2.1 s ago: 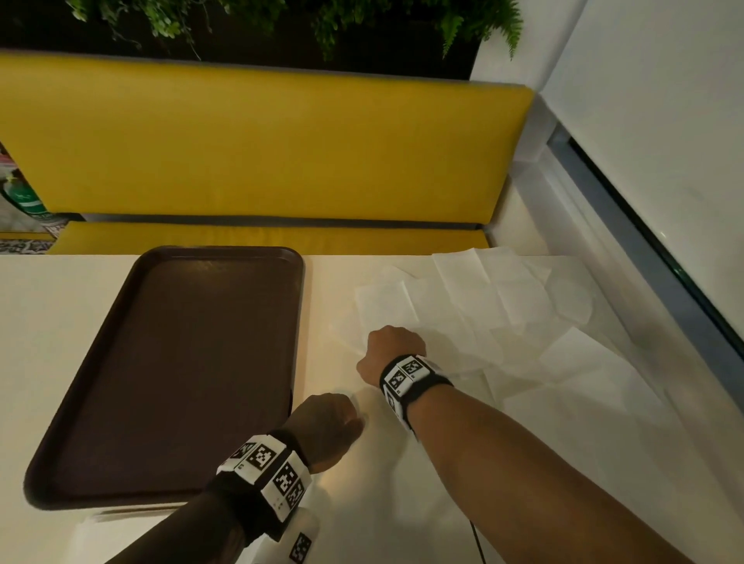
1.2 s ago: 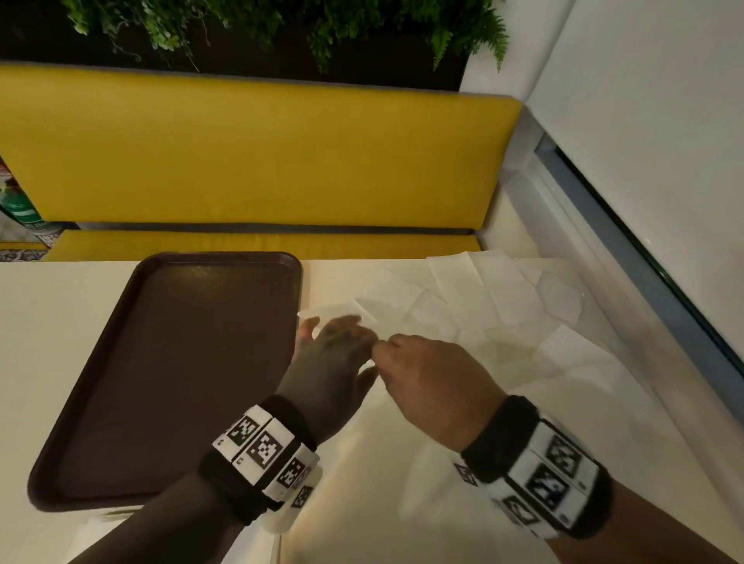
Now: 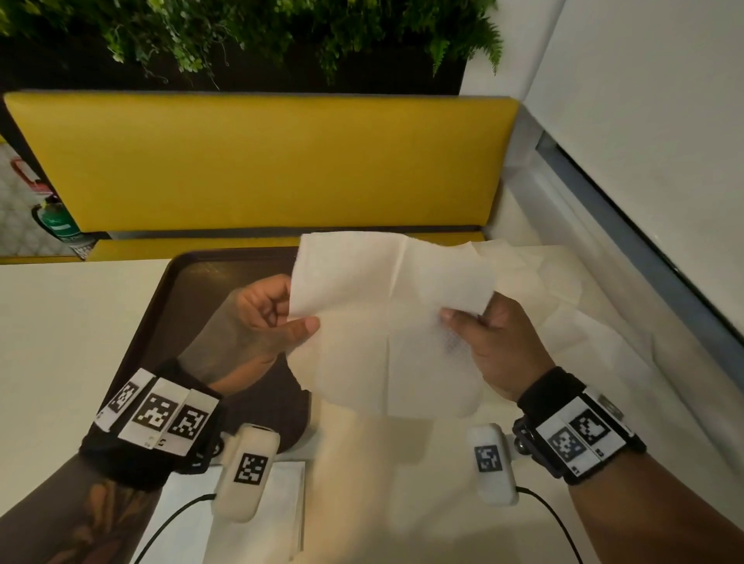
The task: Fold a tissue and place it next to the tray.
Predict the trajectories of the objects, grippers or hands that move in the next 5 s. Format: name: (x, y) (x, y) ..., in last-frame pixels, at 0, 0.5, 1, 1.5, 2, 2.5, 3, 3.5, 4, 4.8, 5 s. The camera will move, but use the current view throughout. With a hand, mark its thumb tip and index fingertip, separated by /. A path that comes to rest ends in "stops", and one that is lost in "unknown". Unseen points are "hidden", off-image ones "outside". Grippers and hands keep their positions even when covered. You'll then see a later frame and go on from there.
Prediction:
white paper tissue: (389, 323) (378, 361) (350, 360) (335, 364) (312, 365) (331, 376) (333, 366) (309, 362) (303, 369) (333, 378) (330, 383)
left hand: (318, 320)/(319, 299) (281, 327)/(290, 338) (279, 339)/(273, 335) (265, 323)/(266, 329) (241, 356)/(235, 335) (246, 362)/(242, 347) (246, 344)/(251, 342) (228, 337)/(227, 332) (286, 350)/(283, 342) (268, 305)/(272, 315) (265, 312)/(269, 317)
right hand: (445, 308)/(437, 293) (463, 319)/(446, 333) (427, 342)/(406, 332) (396, 374)/(379, 336) (389, 369)/(369, 344) (395, 345)/(400, 338) (424, 326)/(397, 307) (394, 370)/(383, 305) (334, 330)/(319, 341) (377, 355)/(383, 378) (400, 352)/(395, 367)

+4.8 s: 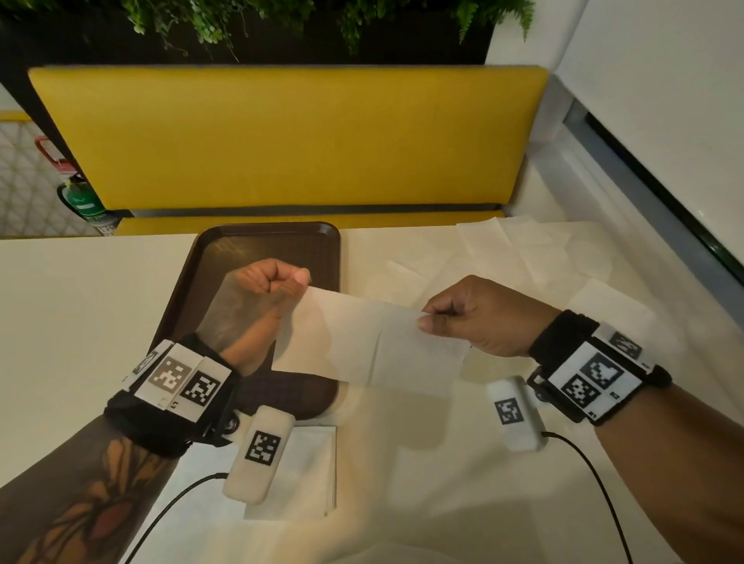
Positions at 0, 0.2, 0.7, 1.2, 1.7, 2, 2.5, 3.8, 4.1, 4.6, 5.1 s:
white paper tissue: (372, 342) (368, 347) (288, 409) (269, 476) (272, 466) stops
white paper tissue: (448, 283) (448, 283) (448, 283) (448, 283) (448, 283) (448, 283) (448, 283) (452, 280) (437, 287) (431, 288) (456, 310)
left hand: (307, 270)/(310, 281) (303, 278)/(306, 282) (231, 391)/(219, 366) (198, 440)/(191, 419) (191, 474)/(194, 429) (203, 449)/(198, 426) (222, 468)/(219, 434) (413, 318)/(407, 342) (416, 307)/(402, 325) (437, 305)/(429, 294) (448, 333)/(442, 225)
right hand: (414, 321)/(420, 343) (436, 319)/(431, 333) (359, 380)/(365, 392) (318, 434)/(324, 445) (324, 421)/(321, 438) (323, 432)/(327, 446) (301, 458)/(304, 433) (439, 310)/(435, 313) (422, 327)/(422, 333) (445, 307)/(436, 289) (466, 296)/(468, 296)

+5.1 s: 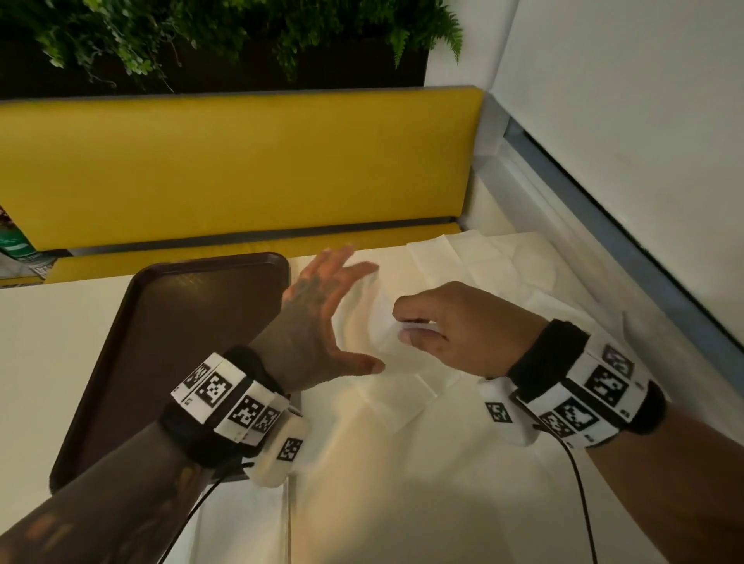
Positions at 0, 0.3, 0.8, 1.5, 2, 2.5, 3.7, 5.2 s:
white paper tissue: (384, 355) (368, 382) (367, 411) (150, 513) outside (180, 556) stops
white paper tissue: hidden hidden (389, 350) (389, 350) (389, 350) (389, 350) (401, 350) (391, 380)
left hand: (384, 373)/(371, 262) (385, 402)/(396, 316) (315, 356)/(314, 358) (108, 473)/(115, 468) (125, 523)/(85, 554) (157, 554)/(162, 508) (367, 408)/(360, 397) (351, 349)/(342, 352)
right hand: (399, 333)/(403, 332) (402, 370)/(396, 372) (427, 373)/(431, 380) (273, 443)/(279, 449) (262, 491)/(278, 493) (230, 534)/(230, 495) (430, 377)/(431, 364) (440, 342)/(441, 353)

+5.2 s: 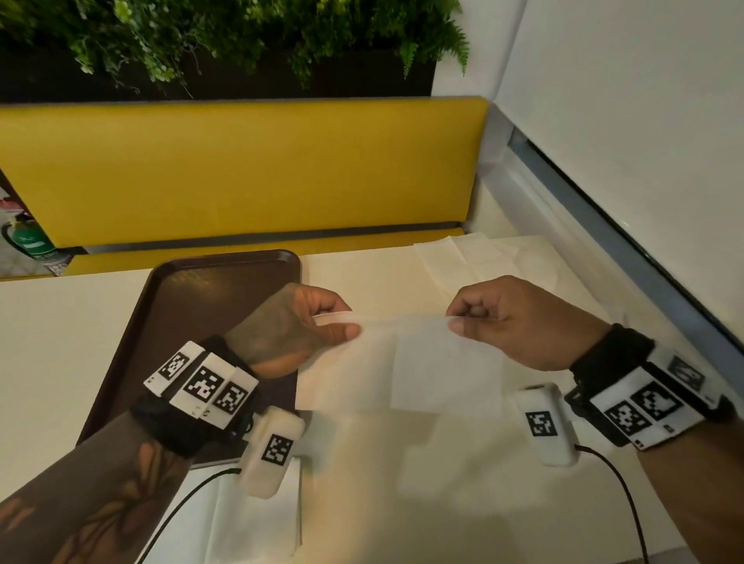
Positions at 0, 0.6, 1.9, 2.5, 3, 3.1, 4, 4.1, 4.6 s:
white paper tissue: (401, 363) (300, 412) (240, 513) stops
white paper tissue: (516, 372) (516, 372) (516, 372) (516, 372) (516, 372) (516, 372) (485, 369) (477, 353) (439, 344)
left hand: (366, 327)/(357, 331) (239, 381)/(231, 389) (201, 536)/(191, 477) (306, 438)/(295, 403) (435, 375)/(429, 353) (435, 372)/(434, 348) (503, 363)/(478, 322) (491, 350)/(479, 320) (427, 347)/(390, 264)
right hand: (448, 323)/(449, 334) (374, 364)/(380, 378) (243, 533)/(250, 488) (340, 434)/(353, 409) (526, 377)/(529, 351) (531, 364)/(525, 334) (483, 321)/(483, 322) (473, 307)/(474, 304) (457, 264)/(443, 256)

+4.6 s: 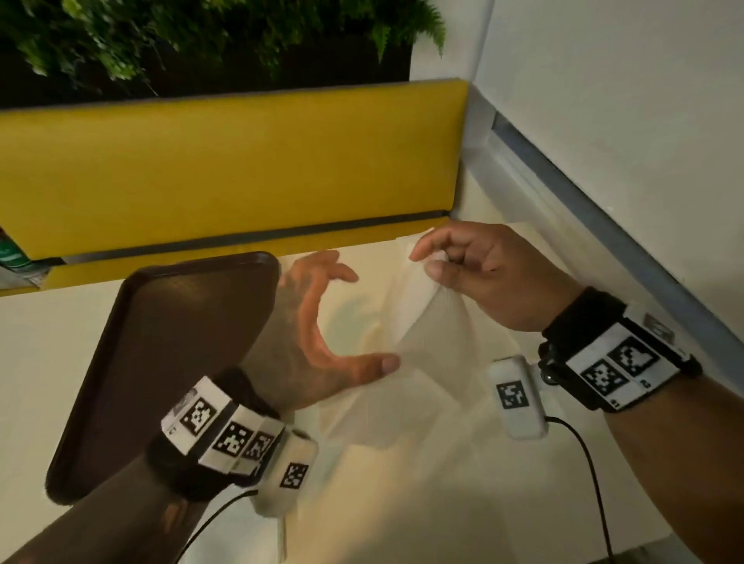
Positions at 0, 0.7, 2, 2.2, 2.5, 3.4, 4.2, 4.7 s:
white paper tissue: (407, 355) (318, 415) (232, 514) (226, 523) stops
white paper tissue: hidden hidden (518, 368) (518, 368) (518, 368) (518, 368) (488, 392) (416, 386)
left hand: (392, 360)/(354, 270) (314, 391)/(327, 371) (152, 535)/(124, 494) (160, 540)/(160, 503) (173, 538)/(170, 496) (472, 380)/(457, 361) (489, 385)/(507, 343) (378, 368)/(367, 366)
right hand: (424, 267)/(409, 260) (332, 406)/(316, 361) (251, 490)/(262, 471) (224, 534)/(228, 502) (236, 543)/(240, 500) (540, 391)/(549, 380) (495, 378)/(489, 370) (472, 329)/(469, 342)

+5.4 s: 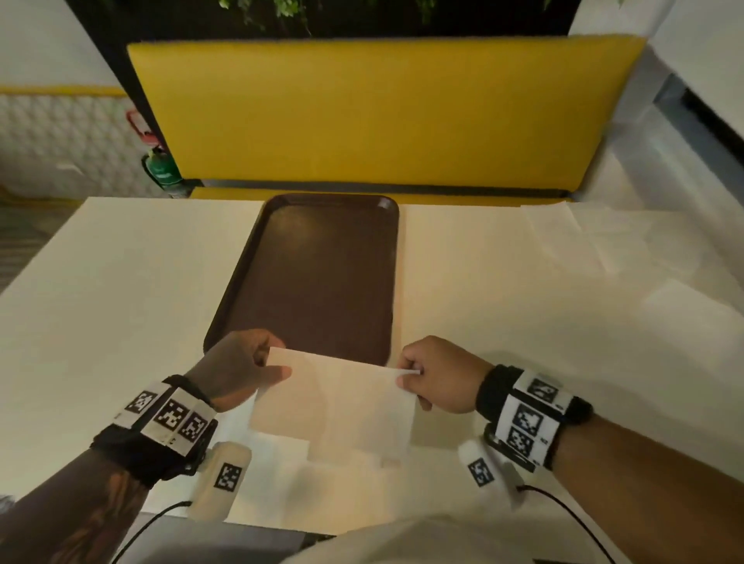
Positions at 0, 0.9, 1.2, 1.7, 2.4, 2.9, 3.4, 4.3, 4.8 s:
white paper tissue: (335, 405) (321, 420) stops
white paper tissue: (692, 320) (692, 320) (692, 320) (692, 320) (688, 332) (683, 326) (622, 288) (546, 272) (549, 261)
left hand: (286, 372)/(282, 358) (294, 395)/(298, 384) (299, 400)/(302, 379) (491, 370)/(484, 351) (523, 374)/(522, 343) (522, 376)/(521, 340) (602, 295)/(569, 252) (551, 203)/(540, 206) (540, 210)/(515, 201)
right hand: (401, 374)/(403, 383) (354, 414)/(355, 400) (362, 417)/(361, 402) (541, 338)/(544, 329) (740, 339)/outside (707, 330)/(714, 325) (656, 265)/(664, 274) (588, 244)/(581, 268) (609, 226)/(606, 234)

